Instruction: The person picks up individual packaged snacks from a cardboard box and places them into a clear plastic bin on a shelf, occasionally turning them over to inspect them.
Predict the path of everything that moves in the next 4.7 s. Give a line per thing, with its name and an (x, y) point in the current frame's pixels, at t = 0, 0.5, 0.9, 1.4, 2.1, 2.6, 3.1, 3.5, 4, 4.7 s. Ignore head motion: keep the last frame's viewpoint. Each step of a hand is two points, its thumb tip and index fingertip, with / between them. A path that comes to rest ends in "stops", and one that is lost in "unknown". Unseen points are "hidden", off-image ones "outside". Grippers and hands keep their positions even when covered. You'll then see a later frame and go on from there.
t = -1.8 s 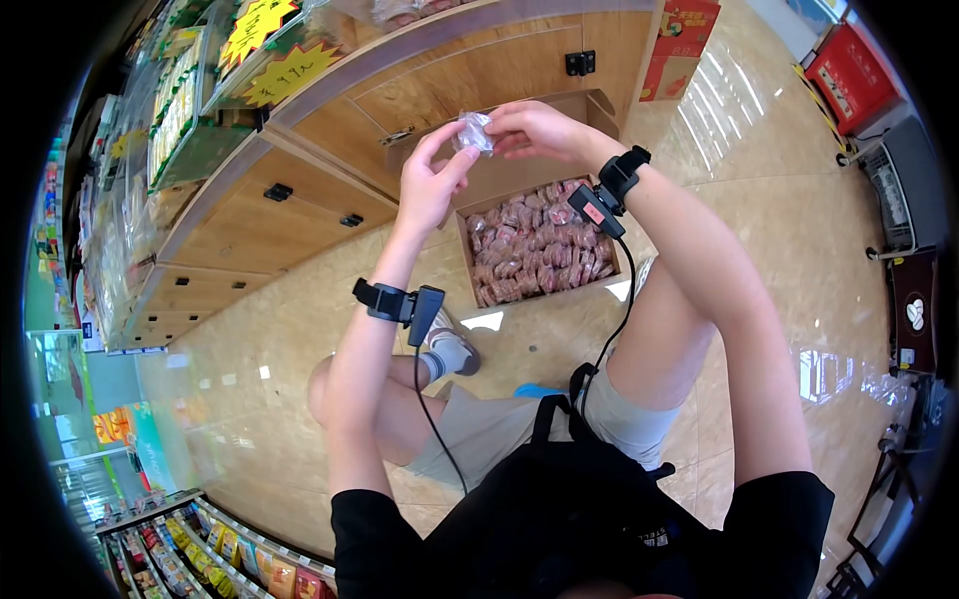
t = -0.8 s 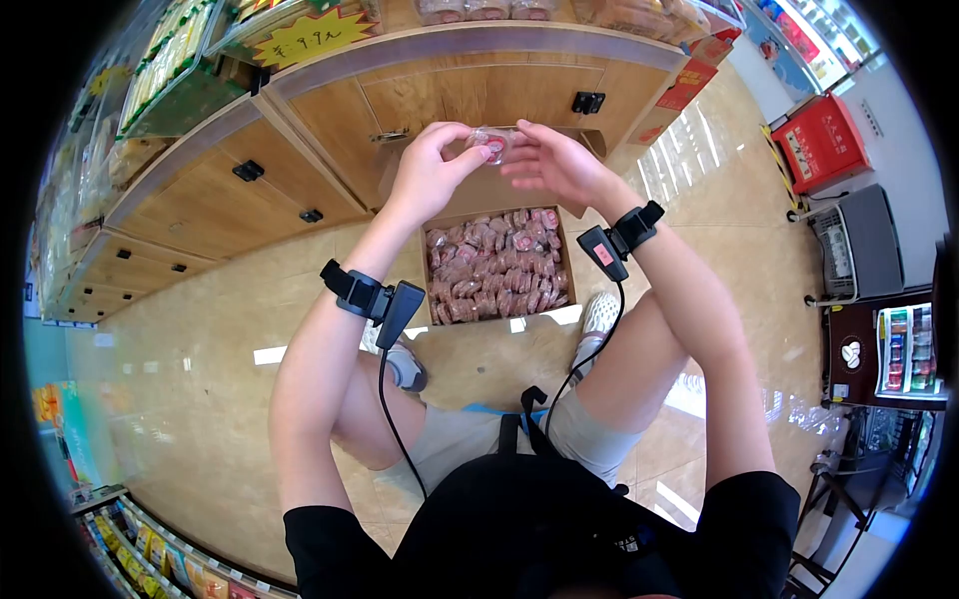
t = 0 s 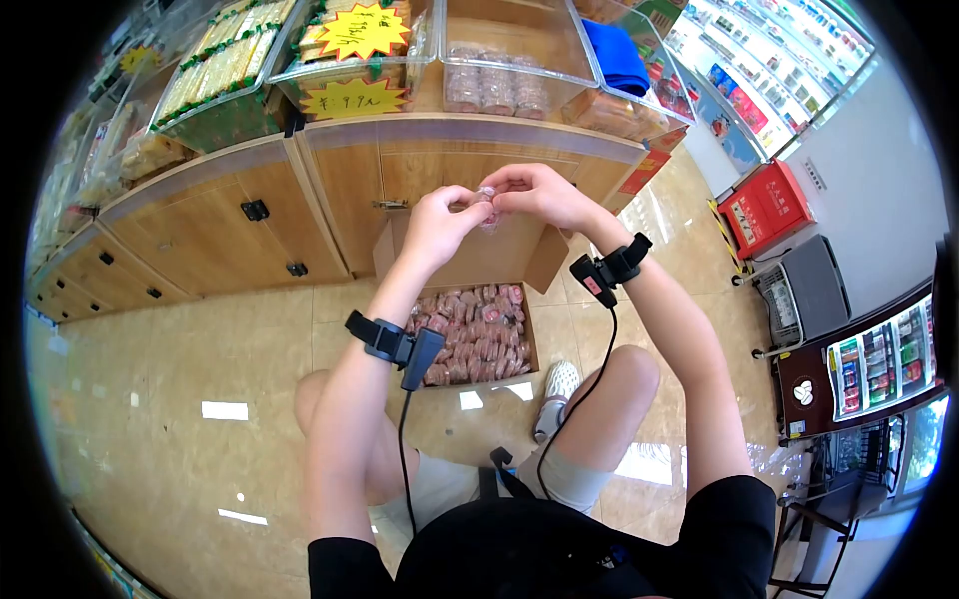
round red snack in clear wrapper: (487, 207) (507, 132) (523, 32) (493, 4) (473, 19) (468, 30) (462, 39) (461, 40) (460, 41) (463, 49)
left hand: (484, 207)/(479, 206) (465, 138)/(472, 152) (463, 127)/(474, 142) (456, 111)/(473, 127) (455, 110)/(471, 124) (465, 113)/(480, 126) (474, 113)/(488, 127) (483, 116)/(493, 129) (486, 116)/(497, 132) (489, 118)/(503, 134)
right hand: (499, 201)/(486, 195) (527, 130)/(516, 124) (541, 27)/(532, 27) outside (476, 17)/(474, 14) (472, 31)/(471, 27) (465, 47)/(464, 43) (465, 51)/(459, 44) (460, 42)/(452, 42) (479, 19)/(482, 23)

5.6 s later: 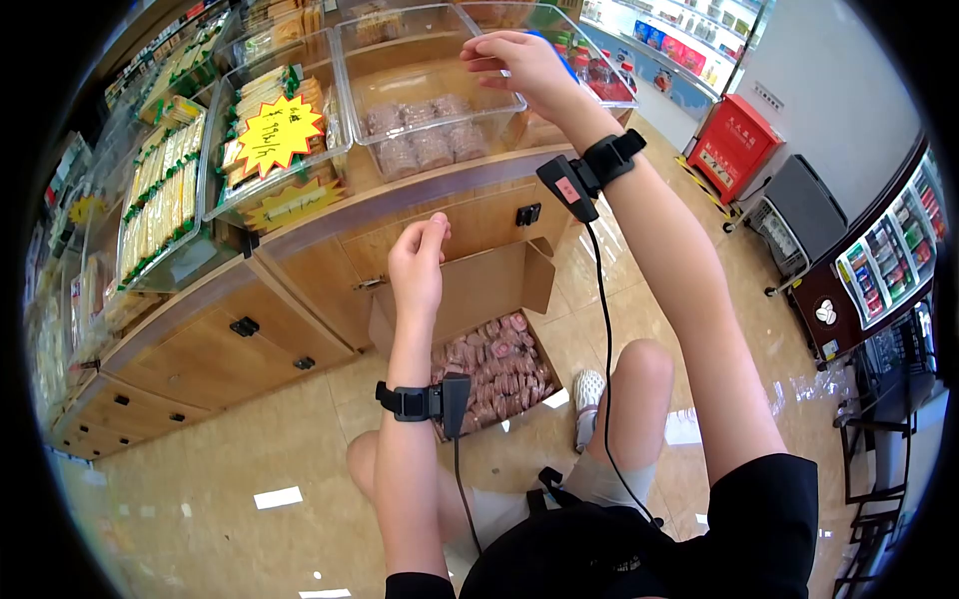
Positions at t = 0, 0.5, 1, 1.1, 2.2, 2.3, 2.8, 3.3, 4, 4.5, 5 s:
round red snack in clear wrapper: hidden hidden hidden hidden hidden hidden hidden (486, 350) (475, 338) (483, 316) (492, 310)
left hand: (439, 217)/(449, 230) (441, 226)/(448, 234) (455, 235)/(453, 246) (455, 238)/(453, 250) (460, 349)/(463, 359) (467, 347)/(469, 355) (495, 351)/(493, 355) (494, 352)/(482, 353) (472, 339)/(473, 337) (475, 319)/(479, 316) (485, 316)/(487, 311)
right hand: (483, 44)/(467, 48) (581, 143)/(565, 143) (523, 260)/(517, 265) (523, 263)/(517, 269) (518, 283)/(517, 290) (516, 285)/(515, 292) (506, 290)/(506, 297) (507, 291)/(507, 296) (501, 287)/(502, 287) (508, 288)/(507, 285) (502, 289)/(495, 294)

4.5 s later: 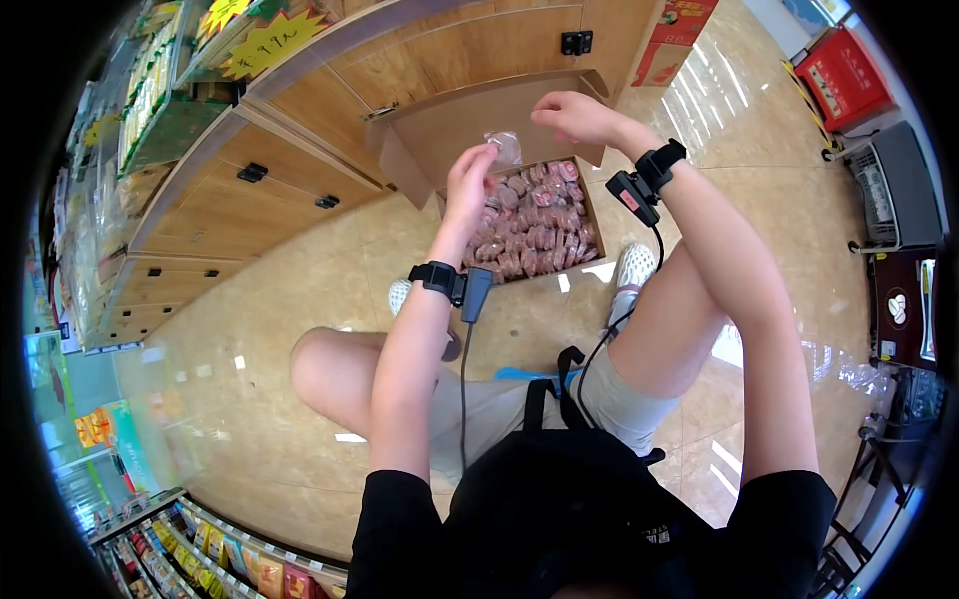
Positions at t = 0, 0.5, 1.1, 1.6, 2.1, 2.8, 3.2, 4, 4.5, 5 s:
round red snack in clear wrapper: (502, 150) (509, 141) (475, 88) (450, 89) (432, 96) (341, 46) (202, 25) hidden outside outside
left hand: (490, 152)/(498, 149) (475, 140)/(485, 136) (463, 96)/(478, 95) (467, 93)/(472, 87) (455, 98)/(464, 105) (376, 73)/(402, 81) (342, 72)/(365, 77) (320, 65)/(341, 68) stops
right hand: (534, 118)/(537, 117) (510, 111)/(507, 119) (524, 96)/(517, 95) (511, 86)/(504, 82) (499, 109)/(486, 91) (476, 32)/(475, 17) outside unknown

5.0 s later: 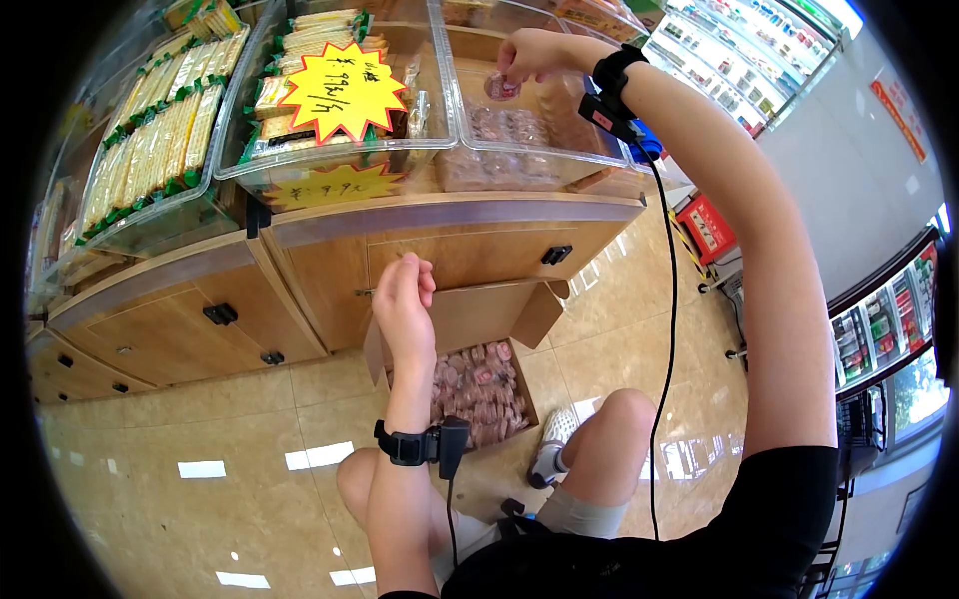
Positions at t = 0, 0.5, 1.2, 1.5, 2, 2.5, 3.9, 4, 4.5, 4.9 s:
round red snack in clear wrapper: (502, 85) (489, 100) (480, 109) (478, 108) (478, 108) (478, 108) hidden hidden hidden hidden
left hand: (409, 258)/(428, 270) (416, 256)/(432, 268) (423, 257)/(437, 268) (434, 258)/(448, 270) (457, 263)/(467, 276) (468, 269)/(477, 280) (491, 318)/(491, 329) (491, 321)/(491, 330) (490, 326)/(488, 333) (467, 338)/(463, 345)
right hand: (510, 84)/(505, 73) (501, 103)/(498, 90) (495, 109)/(488, 102) (496, 102)/(487, 91) (519, 94)/(518, 88) (540, 68)/(532, 66) (570, 304)/(563, 307) (560, 315)/(554, 316) (523, 348)/(519, 346) (522, 359)/(520, 358)

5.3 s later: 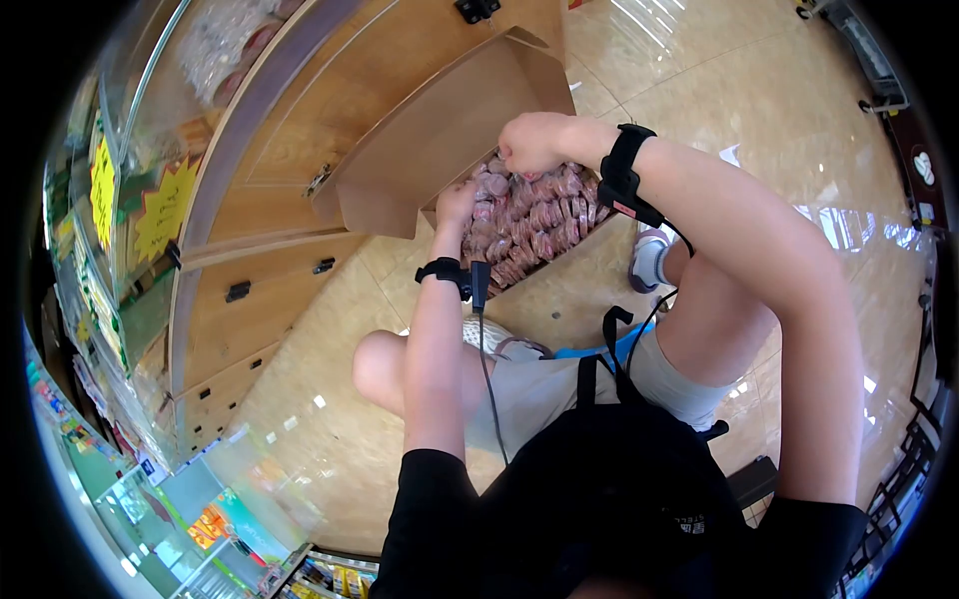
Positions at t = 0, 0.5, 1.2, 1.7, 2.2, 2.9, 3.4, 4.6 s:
round red snack in clear wrapper: hidden hidden (491, 186) (486, 188) (454, 174) (423, 161) (417, 154) (409, 183)
left hand: (474, 183)/(470, 194) (503, 189)/(506, 192) (498, 184)/(500, 183) (481, 186)/(486, 183) (449, 179)/(457, 172) (420, 195)/(428, 178) (414, 188)/(419, 171) (357, 174)/(405, 158)
right hand: (515, 165)/(518, 162) (527, 161)/(534, 156) (511, 159)/(517, 152) (507, 155)/(510, 146) (493, 145)/(500, 139) (434, 130)/(438, 135) (423, 124)/(427, 135) (433, 175)/(406, 169)

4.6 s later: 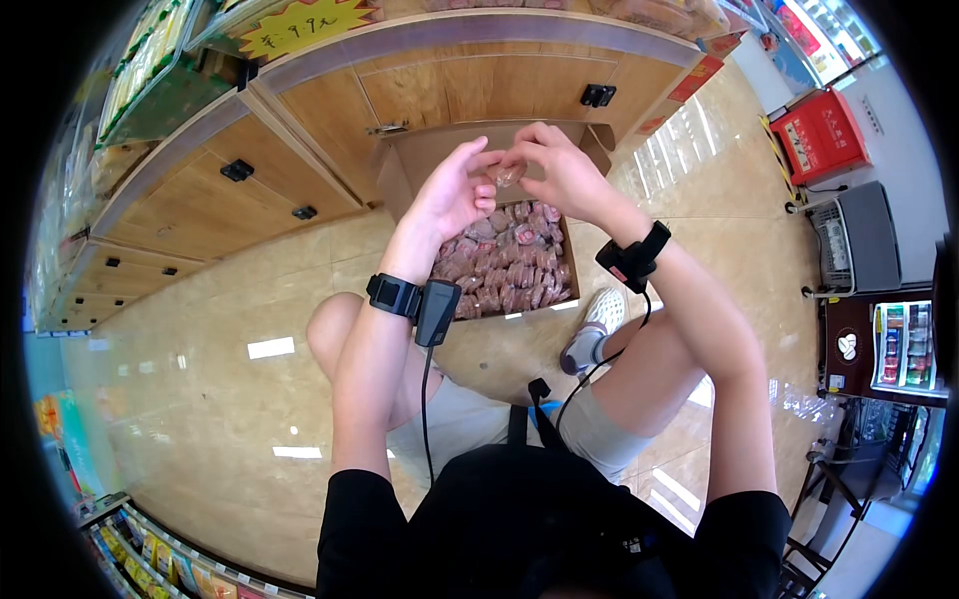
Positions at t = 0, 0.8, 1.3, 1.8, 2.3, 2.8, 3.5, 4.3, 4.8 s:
round red snack in clear wrapper: (506, 174) (529, 103) outside outside outside outside outside stops
left hand: (481, 139)/(506, 157) (462, 109)/(469, 113) (427, 106)/(435, 106) (425, 98)/(433, 98) (420, 96)/(430, 99) (409, 96)/(421, 102) (399, 97)/(412, 106) (394, 94)/(409, 107) (408, 107)/(419, 118)
right hand: (529, 180)/(515, 163) (552, 101)/(549, 89) outside outside outside outside outside outside outside

